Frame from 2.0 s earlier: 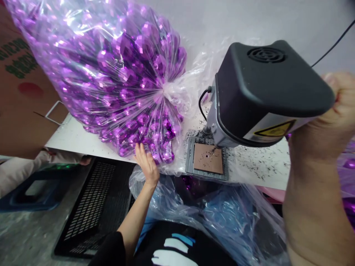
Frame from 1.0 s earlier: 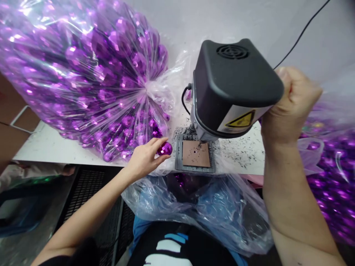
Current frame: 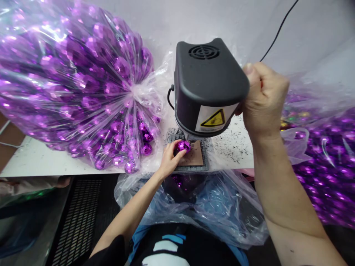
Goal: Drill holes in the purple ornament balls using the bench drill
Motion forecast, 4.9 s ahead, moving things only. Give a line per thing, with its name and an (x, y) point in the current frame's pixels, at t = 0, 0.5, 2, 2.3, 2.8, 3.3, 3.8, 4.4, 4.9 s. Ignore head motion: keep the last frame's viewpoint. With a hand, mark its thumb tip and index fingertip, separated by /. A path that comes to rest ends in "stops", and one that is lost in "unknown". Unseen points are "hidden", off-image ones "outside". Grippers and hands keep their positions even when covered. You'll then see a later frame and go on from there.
purple faceted ornament ball: (184, 147) (189, 148) (188, 146) (187, 146) (187, 146) (187, 147) (178, 166) hidden hidden
purple faceted ornament ball: (146, 149) (146, 149) (146, 149) (146, 149) (146, 149) (146, 149) (146, 149) (150, 147) (173, 150)
drill feed lever with red handle: hidden hidden (249, 154) (243, 160) (239, 163) (231, 157) hidden hidden hidden
left hand: (184, 149)/(182, 141) (188, 152)/(184, 142) (196, 154)/(193, 146) (196, 154)/(192, 147) (195, 154)/(192, 146) (194, 154)/(191, 145) (188, 171)/(184, 157) (152, 151)/(150, 141) (169, 146)/(173, 145)
right hand: (248, 63)/(239, 91) (248, 61)/(242, 91) (230, 147)/(228, 142) (229, 150)/(226, 151) (227, 153)/(225, 154) (224, 150)/(221, 147) (245, 69)/(247, 98) (245, 68)/(257, 97) (247, 61)/(249, 93)

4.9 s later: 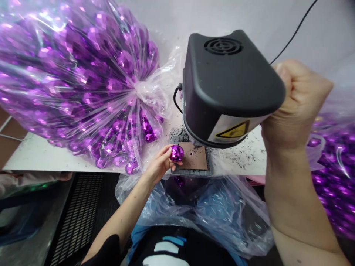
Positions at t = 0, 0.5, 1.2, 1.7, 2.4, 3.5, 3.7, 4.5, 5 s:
purple faceted ornament ball: (177, 153) (189, 151) (194, 152) (194, 152) (193, 154) (194, 154) (194, 152) hidden hidden
purple faceted ornament ball: (150, 137) (150, 137) (150, 137) (150, 137) (150, 137) (150, 137) (150, 137) (149, 149) (168, 150)
drill feed lever with red handle: hidden hidden hidden hidden (259, 168) (241, 165) hidden hidden hidden
left hand: (173, 149)/(177, 147) (192, 154)/(187, 144) (199, 155)/(194, 146) (198, 155)/(196, 151) (199, 157)/(197, 151) (199, 157)/(196, 150) (199, 155)/(196, 149) (150, 150)/(152, 148) (164, 147)/(167, 140)

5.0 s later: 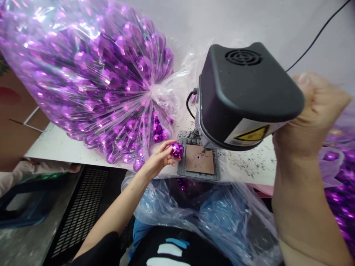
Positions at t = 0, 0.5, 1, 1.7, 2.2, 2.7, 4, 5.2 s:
purple faceted ornament ball: (177, 151) (195, 153) (204, 155) (203, 156) (202, 156) hidden (196, 187) hidden
purple faceted ornament ball: hidden hidden hidden hidden hidden hidden (160, 135) (175, 155)
left hand: (174, 148)/(175, 141) (194, 154)/(194, 148) (203, 161)/(201, 150) (206, 158)/(203, 153) (207, 160)/(205, 153) unknown
right hand: (301, 72)/(278, 106) (306, 70)/(289, 103) (299, 69)/(293, 104) (314, 103)/(285, 120) unknown

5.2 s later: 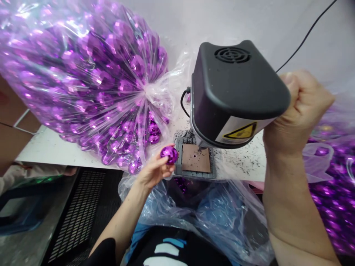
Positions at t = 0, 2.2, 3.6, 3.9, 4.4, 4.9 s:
purple faceted ornament ball: (169, 155) (198, 153) (198, 153) (191, 176) hidden hidden
purple faceted ornament ball: hidden hidden hidden hidden (151, 126) (157, 138)
drill feed lever with red handle: hidden (277, 167) (279, 128) hidden hidden hidden
left hand: (168, 157)/(172, 144) (201, 157)/(200, 152) (203, 158)/(199, 150) (200, 181)/(195, 164) (155, 129)/(150, 122) (164, 144)/(158, 132)
right hand: (287, 70)/(282, 105) (254, 157)/(249, 150) (284, 120)/(263, 122) (290, 75)/(268, 103) (284, 73)/(284, 107) (287, 70)/(274, 105)

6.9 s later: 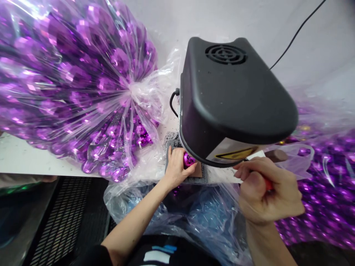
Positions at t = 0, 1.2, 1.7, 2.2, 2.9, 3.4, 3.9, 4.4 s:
purple faceted ornament ball: (189, 159) (188, 162) (189, 159) (177, 191) hidden hidden hidden hidden
purple faceted ornament ball: hidden hidden hidden (145, 140) (151, 138) (158, 156) (180, 158) (188, 159)
drill feed lever with red handle: (266, 183) (245, 185) hidden hidden hidden hidden hidden hidden
left hand: (195, 163)/(192, 156) (194, 164)/(192, 157) (194, 162)/(192, 156) (186, 201)/(181, 177) (152, 143)/(151, 130) (151, 158)/(154, 143) (185, 159)/(182, 150) (193, 163)/(188, 153)
right hand: (244, 170)/(238, 168) (228, 174)/(225, 168) (300, 124)/(263, 133) (284, 79)/(274, 116) (293, 78)/(265, 110) (297, 78)/(264, 109) (296, 78)/(280, 114) (296, 77)/(276, 112)

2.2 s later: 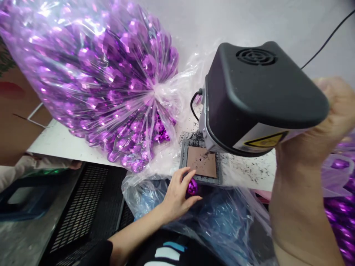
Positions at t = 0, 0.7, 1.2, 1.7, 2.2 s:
purple faceted ornament ball: (163, 136) (167, 135) (176, 150) (196, 155) (203, 157)
left hand: (200, 197)/(196, 174) (168, 140)/(168, 128) (170, 151)/(173, 139) (201, 157)/(197, 148) (207, 162)/(203, 152)
right hand: (316, 76)/(304, 114) (327, 75)/(294, 108) (331, 74)/(292, 107) (330, 74)/(310, 112) (330, 74)/(306, 110)

